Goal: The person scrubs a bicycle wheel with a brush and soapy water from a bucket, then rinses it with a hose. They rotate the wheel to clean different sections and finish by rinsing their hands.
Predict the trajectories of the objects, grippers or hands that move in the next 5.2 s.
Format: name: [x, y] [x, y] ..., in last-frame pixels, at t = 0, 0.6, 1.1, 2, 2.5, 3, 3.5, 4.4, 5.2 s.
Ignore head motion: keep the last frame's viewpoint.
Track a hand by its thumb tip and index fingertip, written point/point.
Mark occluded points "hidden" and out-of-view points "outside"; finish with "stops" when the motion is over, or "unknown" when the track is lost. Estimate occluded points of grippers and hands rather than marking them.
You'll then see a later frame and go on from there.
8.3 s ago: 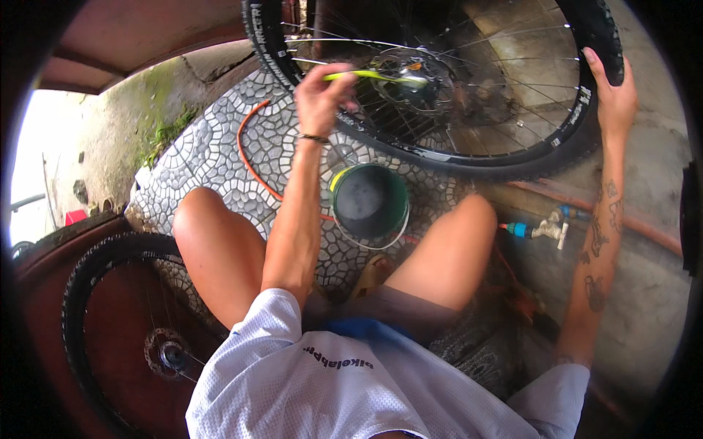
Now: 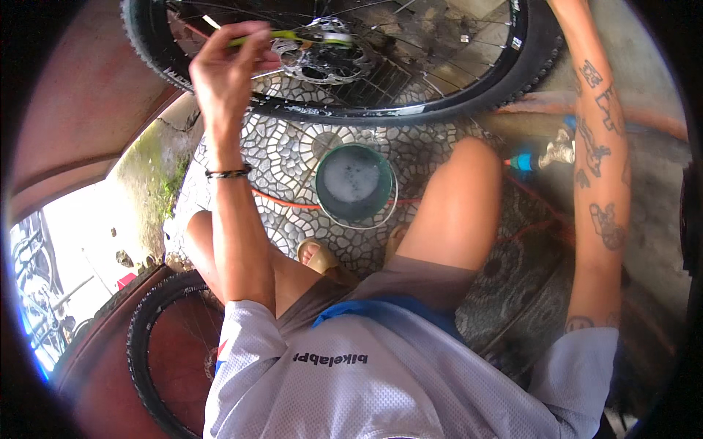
yellow-green toothbrush: [288, 35] [306, 150] [282, 116] [239, 56] [258, 36] [252, 33] [252, 18] [273, 20] hidden
black bicycle wheel with disc rotor: hidden [315, 49] [324, 47] [331, 44] [331, 46] [320, 48] stops
left hand: [261, 33]/[263, 26] [289, 150]/[295, 141] [356, 168]/[351, 158] [232, 53]/[233, 46] [244, 30]/[247, 28] [249, 29]/[250, 19] [239, 13]/[238, 7] outside outside

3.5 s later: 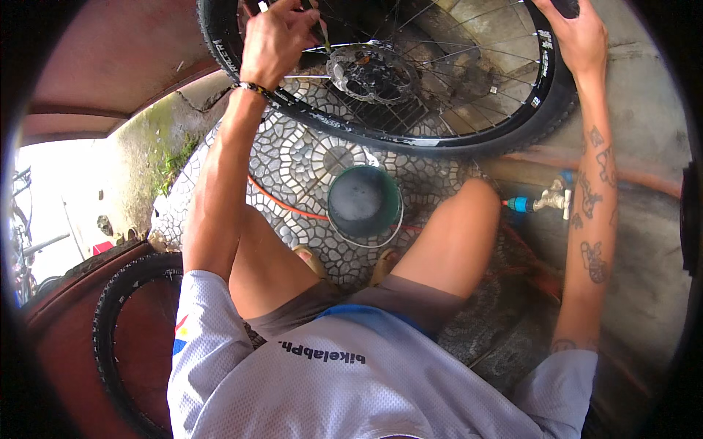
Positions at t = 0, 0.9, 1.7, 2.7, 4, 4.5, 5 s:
yellow-green toothbrush: [320, 22] [349, 32] hidden [351, 16] hidden hidden hidden
left hand: [311, 13]/[308, 8] outside outside outside [452, 43]/[442, 34] [452, 43]/[436, 37] [386, 192]/[384, 186]

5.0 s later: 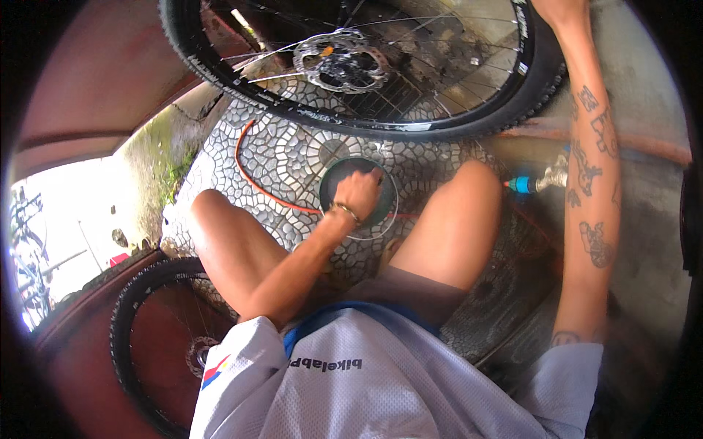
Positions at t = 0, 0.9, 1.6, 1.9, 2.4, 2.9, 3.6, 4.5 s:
yellow-green toothbrush: hidden [364, 98] [368, 95] [360, 97] [318, 90] [283, 76] [272, 66] [331, 74]
black bicycle wheel with disc rotor: [343, 58] [356, 59] [358, 57] [358, 58] [357, 58] [354, 58] [345, 60] [338, 62]
left hand: [380, 181]/[377, 175] [338, 103]/[348, 100] [343, 101]/[353, 100] [330, 104]/[339, 102] [295, 89]/[298, 90] [266, 71]/[271, 72] [254, 57]/[255, 56] [312, 95]/[315, 90]

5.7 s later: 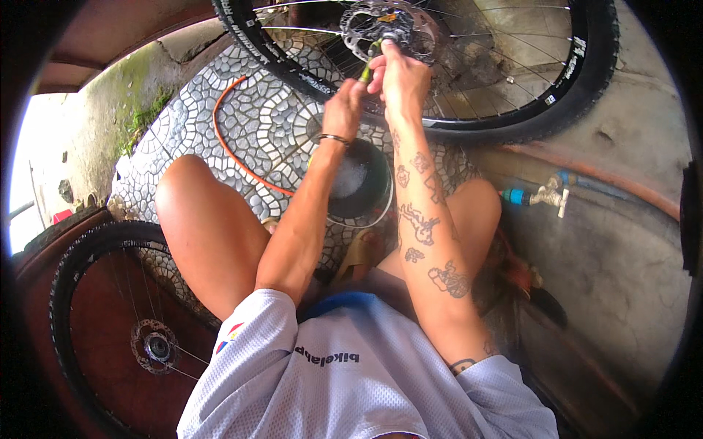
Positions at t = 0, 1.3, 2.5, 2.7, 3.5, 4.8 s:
yellow-green toothbrush: [369, 66] [343, 61] hidden hidden [139, 141] [349, 173]
black bicycle wheel with disc rotor: [391, 31] [391, 31] [333, 239] [335, 211] [361, 79] [392, 16]
orange hose: [233, 158] [233, 158] [233, 158] [233, 158] [233, 158] [245, 235]
white tap handle: [564, 203] [564, 203] hidden hidden hidden [544, 198]
left hand: [362, 79]/[361, 89] [348, 82]/[342, 89] [193, 240]/[194, 238] [190, 240]/[191, 238] [158, 143]/[165, 128] [215, 158]/[229, 133]
right hand: [386, 41]/[373, 63] [458, 29]/[450, 48] [597, 207]/[600, 151] [596, 206]/[620, 157] [578, 136]/[615, 103] [543, 206]/[547, 196]

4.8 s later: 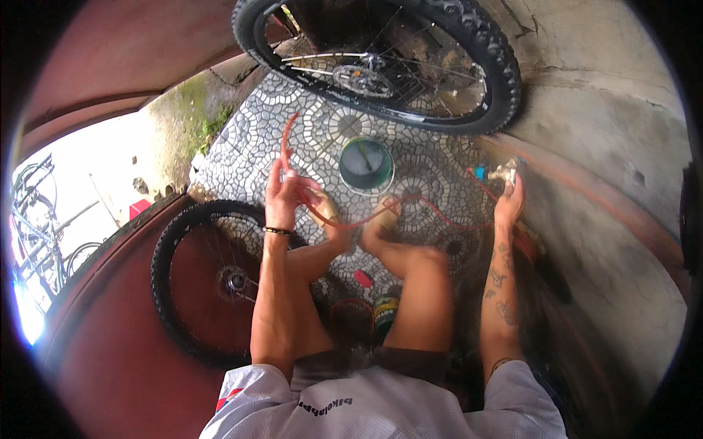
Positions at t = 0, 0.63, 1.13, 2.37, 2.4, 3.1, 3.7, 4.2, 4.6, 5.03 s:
orange hose: [306, 202] [402, 239] [389, 247] [370, 252] [369, 253] [361, 247] [375, 241] [397, 243] [392, 247] [388, 251]
left hand: [289, 170]/[292, 155] [399, 263]/[401, 244] [380, 279]/[384, 279] [370, 284]/[374, 270] [368, 284]/[374, 271] [364, 279]/[372, 273] [375, 276]/[382, 272] [387, 278]/[394, 274] [389, 282]/[394, 284] [387, 284]/[393, 286]
right hand: [510, 181]/[516, 173] [398, 195]/[406, 166] [390, 206]/[397, 181] [364, 212]/[374, 187] [363, 212]/[373, 188] [360, 207]/[370, 182] [381, 190]/[393, 165] [412, 170]/[416, 144] [401, 180]/[409, 156] [394, 185]/[404, 164]

